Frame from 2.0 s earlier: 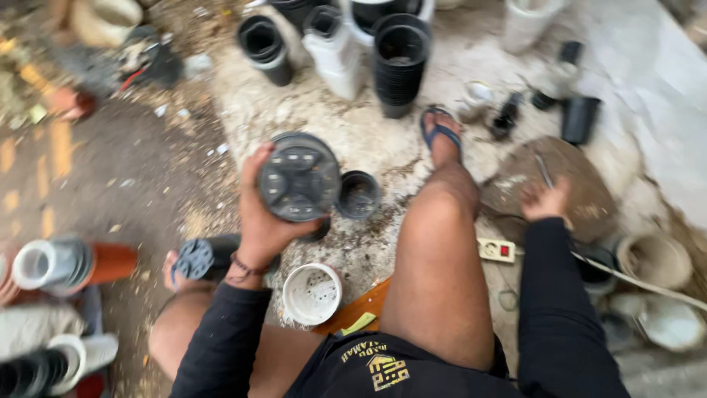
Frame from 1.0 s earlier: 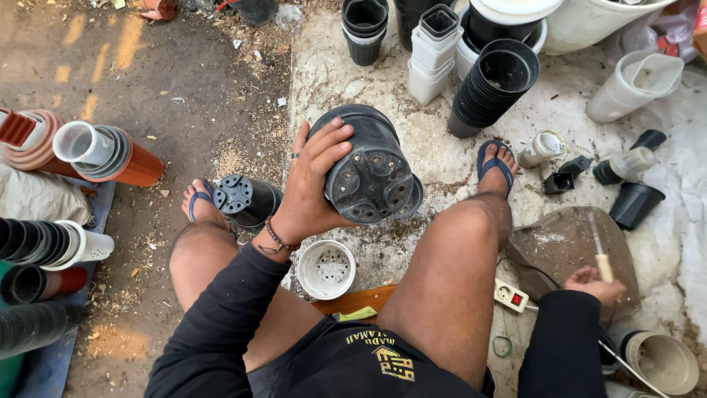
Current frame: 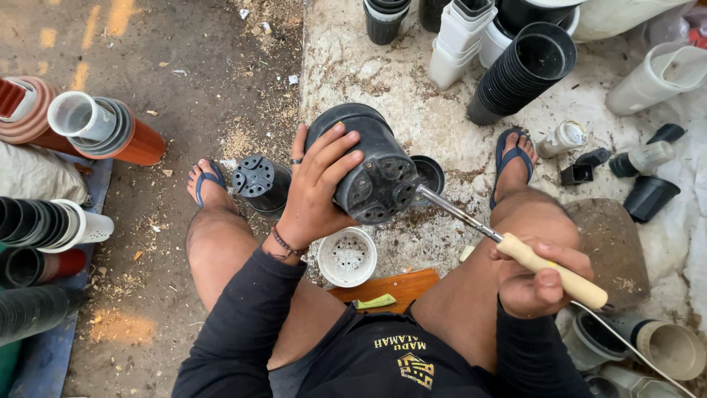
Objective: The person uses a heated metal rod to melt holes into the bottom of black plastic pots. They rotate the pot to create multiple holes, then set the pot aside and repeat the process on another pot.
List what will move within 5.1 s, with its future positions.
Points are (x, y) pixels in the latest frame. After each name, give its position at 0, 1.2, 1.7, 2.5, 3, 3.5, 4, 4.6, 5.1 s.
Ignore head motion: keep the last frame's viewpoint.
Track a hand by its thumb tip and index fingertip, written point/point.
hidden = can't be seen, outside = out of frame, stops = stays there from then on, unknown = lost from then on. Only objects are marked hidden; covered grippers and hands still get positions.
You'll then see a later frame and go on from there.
soldering iron with wooden handle: (504, 241) (490, 241) (500, 248) (480, 249) (482, 247) (478, 250) (466, 262) stops
left hand: (381, 209)/(361, 154) (377, 201)/(379, 167) (379, 207)/(375, 163) (383, 203)/(393, 175) (383, 207)/(396, 176) (381, 209)/(390, 172) (384, 212)/(383, 160) stops
right hand: (561, 274)/(554, 245) (531, 270)/(535, 249) (546, 279)/(553, 257) (522, 285)/(522, 253) (522, 281)/(526, 254) (520, 286)/(520, 256) (504, 294)/(503, 265) (496, 281)/(495, 261) (493, 289)/(496, 265)

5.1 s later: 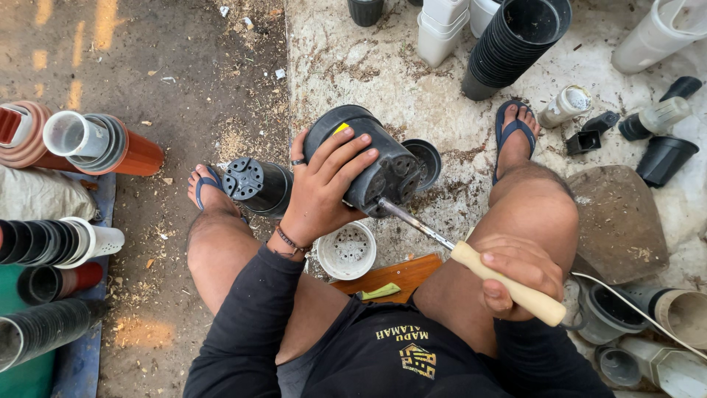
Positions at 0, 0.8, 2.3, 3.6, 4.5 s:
soldering iron with wooden handle: (457, 250) (461, 251) (471, 244) (491, 239) (498, 241)
right hand: (492, 280)/(495, 254) (500, 280)/(499, 251) (514, 277)/(510, 247) (532, 275)/(536, 245) (545, 278)/(549, 248)

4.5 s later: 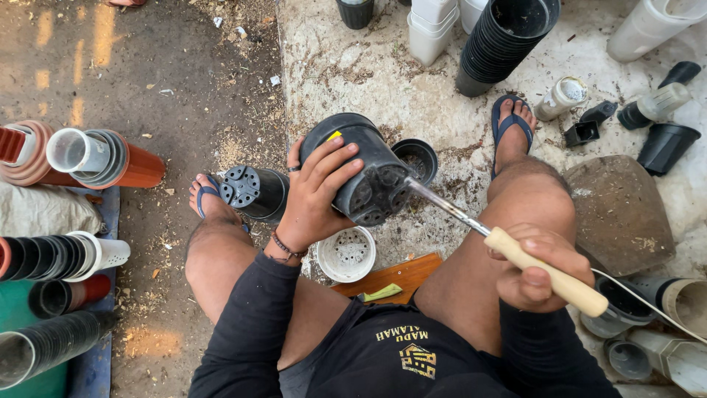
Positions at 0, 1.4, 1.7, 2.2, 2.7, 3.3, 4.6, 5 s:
black plastic pot with yellow sticker: (356, 168) (347, 162) (348, 163) (346, 160) (342, 159) (341, 157) (345, 158) (347, 158)
soldering iron with wooden handle: (490, 235) (487, 237) (473, 235) (481, 237) (476, 241) (462, 249) (454, 254) (448, 254)
left hand: (372, 213)/(361, 164) (364, 203)/(341, 153) (365, 205)/(346, 157) (364, 203)/(337, 150) (363, 204)/(333, 147) (363, 202)/(329, 144) (364, 197)/(341, 146) (365, 197)/(344, 148)
right hand: (539, 271)/(543, 241) (534, 264)/(536, 237) (514, 261)/(516, 237) (527, 264)/(529, 237) (521, 266)/(519, 240) (504, 282)/(502, 252) (492, 286)/(492, 259) (480, 285)/(481, 260)

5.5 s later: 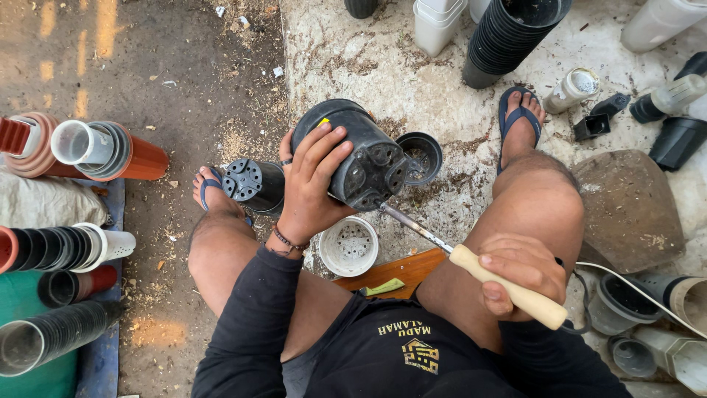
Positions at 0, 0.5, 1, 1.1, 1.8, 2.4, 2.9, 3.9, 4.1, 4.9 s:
black plastic pot with yellow sticker: (351, 155) (355, 156) (360, 161) (371, 165) (461, 194) outside (534, 29) outside stops
soldering iron with wooden handle: (455, 253) (454, 256) (466, 252) (501, 224) (528, 160) outside outside outside outside outside
black plastic pot with white label: (422, 157) (422, 157) (422, 157) (422, 157) (422, 157) (422, 157) (422, 157) (441, 118) (436, 108) (442, 93)
left hand: (371, 195)/(349, 145) (375, 201)/(359, 147) (375, 204)/(354, 143) (380, 209)/(356, 138) (419, 171)/(421, 150) outside (533, 32)/(527, 20) (412, 95)/(426, 107) (403, 88)/(420, 100) (403, 97)/(426, 93)
right hand: (488, 280)/(489, 257) (492, 288)/(492, 261) (502, 269)/(515, 248) (521, 248)/(553, 239) (584, 195)/(559, 169) outside outside outside outside outside

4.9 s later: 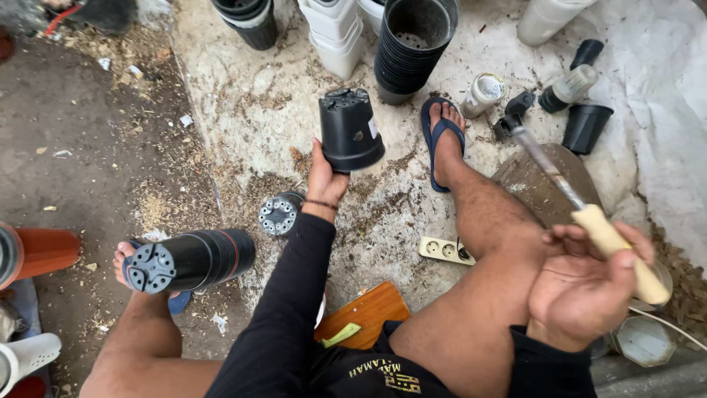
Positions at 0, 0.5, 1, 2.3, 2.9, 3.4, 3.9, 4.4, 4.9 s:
soldering iron with wooden handle: (582, 210) (445, 251) (408, 254) (401, 262) (412, 278) (462, 283) (464, 282) (458, 281) (452, 267)
black plastic pot with white label: (351, 130) (326, 161) (319, 175) (322, 185) (339, 204) (332, 201) (331, 203) (332, 205) (341, 212)
left hand: (313, 140)/(336, 131) (283, 183)/(306, 169) (278, 198)/(303, 187) (283, 207)/(303, 197) (294, 219)/(321, 213) (287, 219)/(316, 208) (283, 221)/(316, 208) (283, 221)/(317, 208) (290, 222)/(322, 213)
right hand: (630, 259)/(615, 233) (488, 280)/(482, 252) (441, 282)/(437, 257) (430, 288)/(427, 267) (443, 312)/(447, 288) (515, 322)/(513, 291) (517, 327)/(516, 293) (509, 323)/(507, 292) (489, 322)/(496, 291)

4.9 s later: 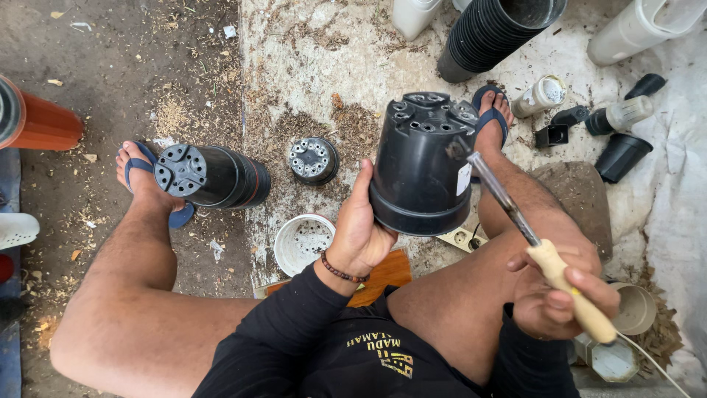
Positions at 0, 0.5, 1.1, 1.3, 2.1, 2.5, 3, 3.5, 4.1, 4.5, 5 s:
soldering iron with wooden handle: (537, 245) (567, 244) (577, 243) (577, 244) (574, 236) (562, 230) (503, 253) (482, 263) (476, 267) (473, 264) (474, 261)
black plastic pot with white label: (424, 164) (414, 156) (418, 159) (417, 160) (309, 98) (331, 128) (299, 177) (307, 175) (308, 176) (306, 174) (303, 169)
left hand: (361, 161)/(396, 161) (360, 158)/(392, 156) (367, 159)/(395, 159) (367, 159)/(395, 158) (256, 117)/(275, 100) (263, 137)/(290, 114) (221, 200)/(242, 153) (234, 199)/(247, 155) (238, 202)/(249, 162) (238, 202)/(246, 161) (236, 197)/(241, 158)
right hand: (570, 305)/(583, 277) (611, 299)/(617, 264) (622, 296)/(624, 268) (624, 296)/(626, 270) (619, 291)/(613, 259) (614, 279)/(592, 246) (569, 287)/(547, 254) (538, 304)/(528, 264) (532, 309)/(523, 271) (526, 310)/(521, 269) (526, 300)/(516, 259)

